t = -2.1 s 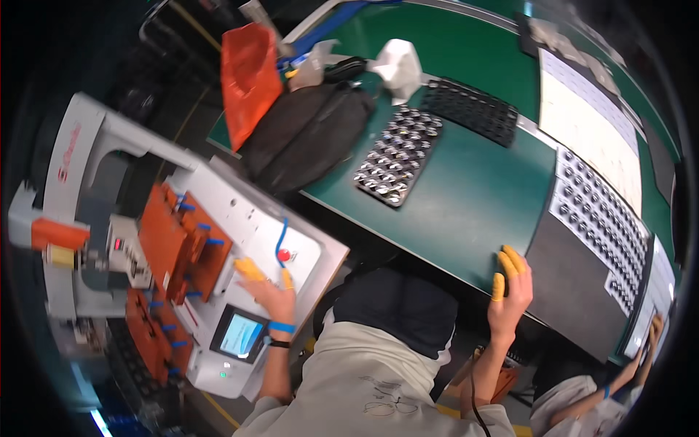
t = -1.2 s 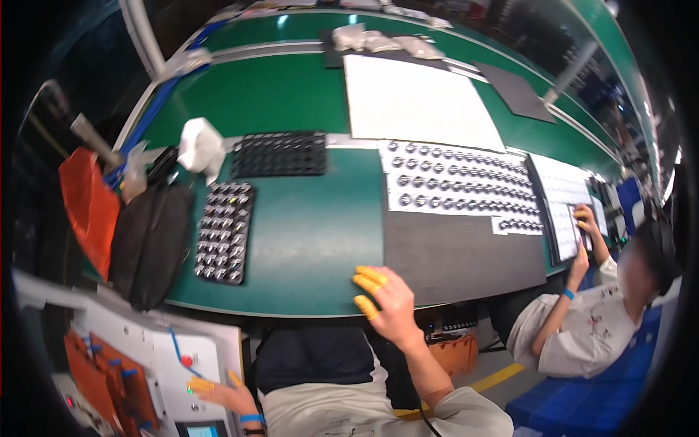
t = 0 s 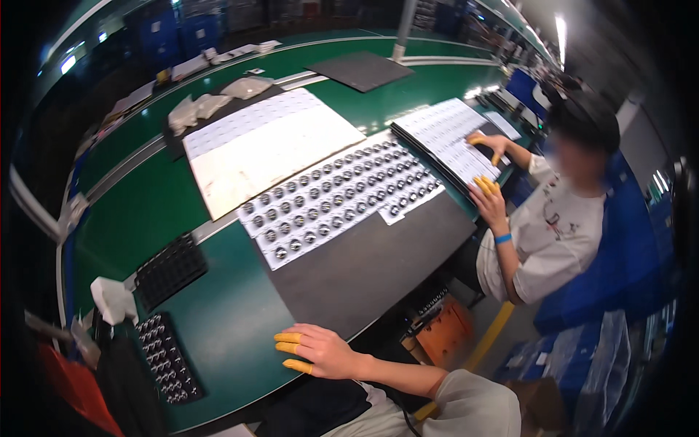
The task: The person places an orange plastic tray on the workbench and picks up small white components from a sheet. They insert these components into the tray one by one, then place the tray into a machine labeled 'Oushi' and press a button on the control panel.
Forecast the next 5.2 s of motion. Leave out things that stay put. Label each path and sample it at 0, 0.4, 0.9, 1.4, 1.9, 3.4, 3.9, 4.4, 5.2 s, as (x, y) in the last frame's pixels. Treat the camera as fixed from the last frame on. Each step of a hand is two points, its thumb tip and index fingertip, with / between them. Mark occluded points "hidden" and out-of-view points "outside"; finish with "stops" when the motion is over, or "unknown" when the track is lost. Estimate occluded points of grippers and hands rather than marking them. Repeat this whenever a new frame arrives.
left hand: outside (245, 430)/(210, 433) (235, 422)/(199, 419) (234, 425)/(200, 423) (240, 435)/(207, 436) unknown
right hand: (287, 364)/(281, 346) (282, 363)/(281, 345) (277, 357)/(278, 341) (277, 354)/(278, 340) (280, 354)/(281, 340) (297, 351)/(291, 341) (295, 356)/(290, 343) stops

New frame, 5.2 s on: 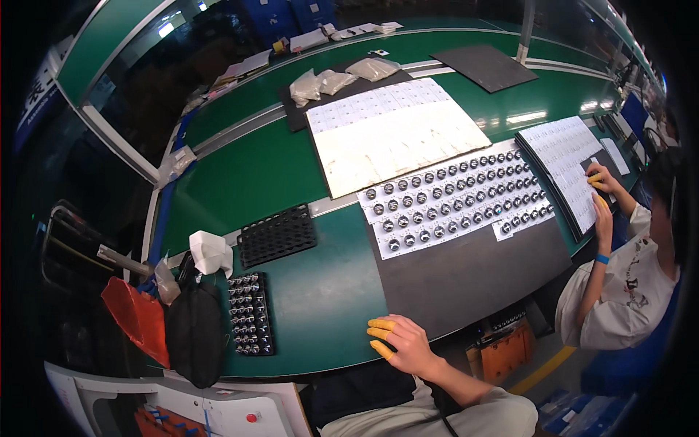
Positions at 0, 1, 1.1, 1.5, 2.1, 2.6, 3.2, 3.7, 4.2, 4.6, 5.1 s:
orange hinged tray: hidden hidden outside (290, 370) (346, 382) (336, 364) (307, 337) (315, 323) (282, 326) (309, 285) (305, 289)
left hand: (148, 395)/(140, 391) outside outside (253, 426)/(251, 397) (327, 421)/(321, 388) (335, 397)/(324, 380) (326, 367)/(305, 353) stops
right hand: (373, 343)/(373, 332) (375, 335)/(374, 327) (375, 334)/(373, 326) (362, 419)/(336, 386) (406, 370)/(397, 347) (394, 314)/(379, 312) (360, 362)/(353, 327) (362, 347)/(342, 331) (332, 197)/(337, 177) (350, 197)/(350, 185) (361, 268)/(383, 264)

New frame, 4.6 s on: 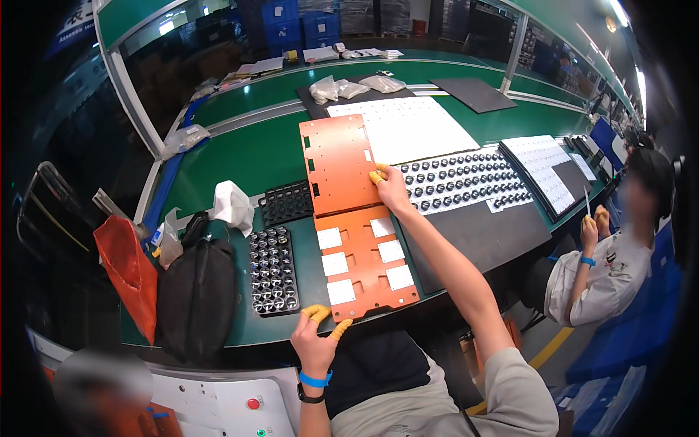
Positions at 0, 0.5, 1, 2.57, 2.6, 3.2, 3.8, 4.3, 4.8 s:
white square component with black lens: (381, 226) (382, 227) (387, 222) (456, 233) stops
white square component with black lens: (390, 251) (390, 251) (390, 251) (487, 212) stops
left hand: (350, 322)/(328, 312) (349, 323)/(328, 313) (344, 320)/(324, 311) (340, 324)/(317, 315) stops
right hand: (371, 175)/(370, 167) (383, 231)/(400, 230) (395, 222)/(403, 219) (490, 215)/(489, 204) (489, 214)/(488, 204) (485, 210)/(485, 203) (496, 209)/(499, 201) (497, 207)/(500, 200) (488, 210)/(488, 201)

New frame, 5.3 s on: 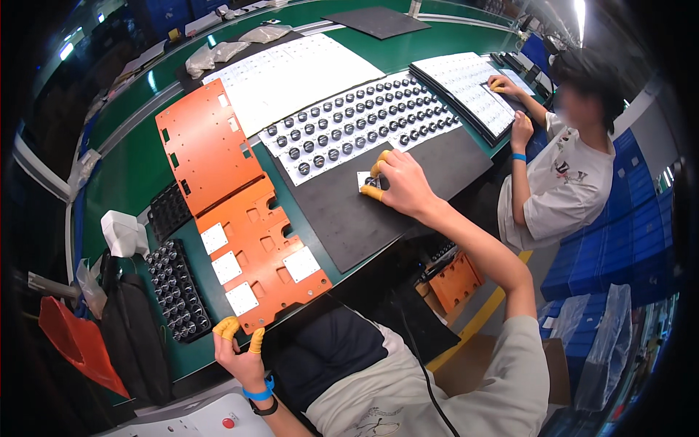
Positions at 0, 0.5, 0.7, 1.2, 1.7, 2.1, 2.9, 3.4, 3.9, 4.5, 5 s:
white square component with black lens: (369, 181) (387, 158) (393, 149) stops
white square component with black lens: (301, 264) (301, 264) (301, 264) (301, 264) (301, 264) (303, 262) (302, 262) (302, 262) (302, 263) (301, 263) (331, 226)
white square component with black lens: (241, 299) (241, 299) (241, 299) (241, 299) (244, 297) (254, 286) (269, 269) (268, 272) stops
left hand: (262, 326)/(238, 323) (265, 326)/(238, 323) (264, 326)/(239, 322) (264, 326)/(239, 322) (239, 300)/(236, 309) (243, 281)/(245, 287) (256, 266)/(261, 272) (253, 271)/(260, 277) (252, 271)/(259, 277) (253, 267)/(259, 270) (250, 272)/(257, 280)
right hand: (369, 186)/(379, 175) (394, 162)/(393, 151) (398, 153)/(396, 143) (401, 150)/(399, 139) (312, 251)/(330, 250) (307, 246)/(327, 255) (313, 252)/(322, 261) (310, 253)/(322, 262) (311, 253)/(320, 263) (313, 250)/(322, 260) (348, 219)/(357, 224)

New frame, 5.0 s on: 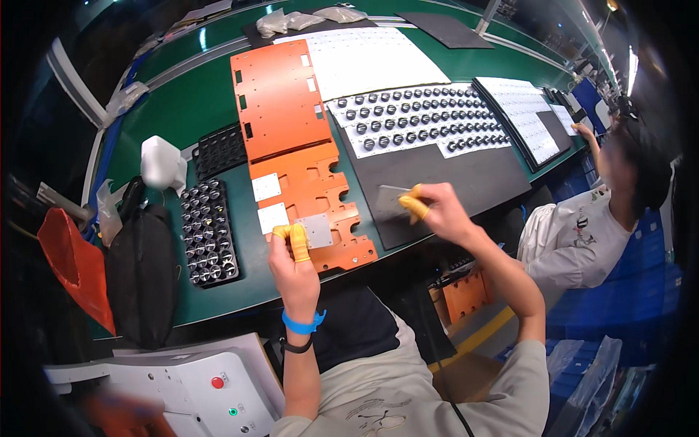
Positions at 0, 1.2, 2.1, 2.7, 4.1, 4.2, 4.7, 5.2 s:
white square component with black lens: (393, 201) (444, 150) (449, 150) hidden hidden hidden hidden hidden
white square component with black lens: (315, 231) (318, 232) (361, 229) (431, 158) (428, 151) stops
left hand: (297, 229)/(300, 239) (300, 229)/(302, 237) (357, 223)/(378, 223) (351, 226)/(341, 235) (248, 194)/(243, 197) (246, 193)/(242, 194) (249, 191)/(245, 196) (251, 185)/(247, 193)
right hand: (402, 201)/(408, 209) (444, 154)/(446, 144) (364, 241)/(373, 217) (432, 161)/(437, 147) (433, 150)/(437, 139) (436, 151)/(439, 139) (383, 192)/(383, 170) (319, 284)/(301, 234)

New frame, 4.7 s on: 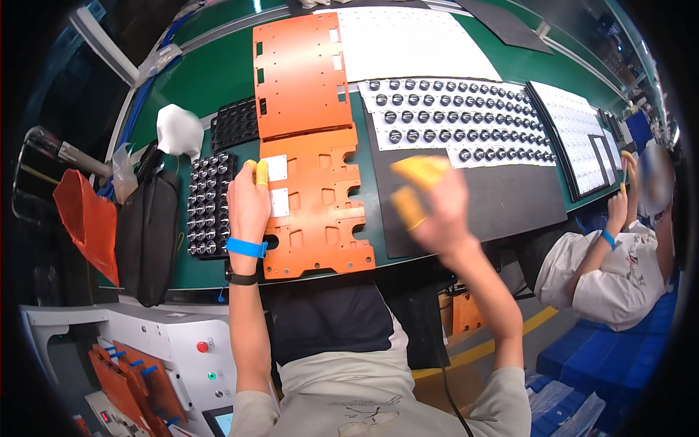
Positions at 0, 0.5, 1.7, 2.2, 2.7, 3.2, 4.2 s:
white square component with black lens: (278, 202) (278, 202) (444, 165) (453, 160) (448, 156) hidden hidden
white square component with black lens: (275, 168) (278, 165) (362, 243) (360, 241) (365, 227) (451, 154) hidden
left hand: (260, 167)/(257, 171) (263, 161)/(259, 168) (368, 192)/(383, 194) (360, 190)/(380, 189) (369, 183)/(398, 176) (388, 190)/(361, 142) (369, 203)/(361, 164)
right hand: (398, 194)/(400, 170) (312, 277)/(301, 222) (446, 172)/(457, 159) (450, 162)/(461, 149) (366, 243)/(377, 214) (454, 162)/(461, 148) (415, 124)/(420, 93)

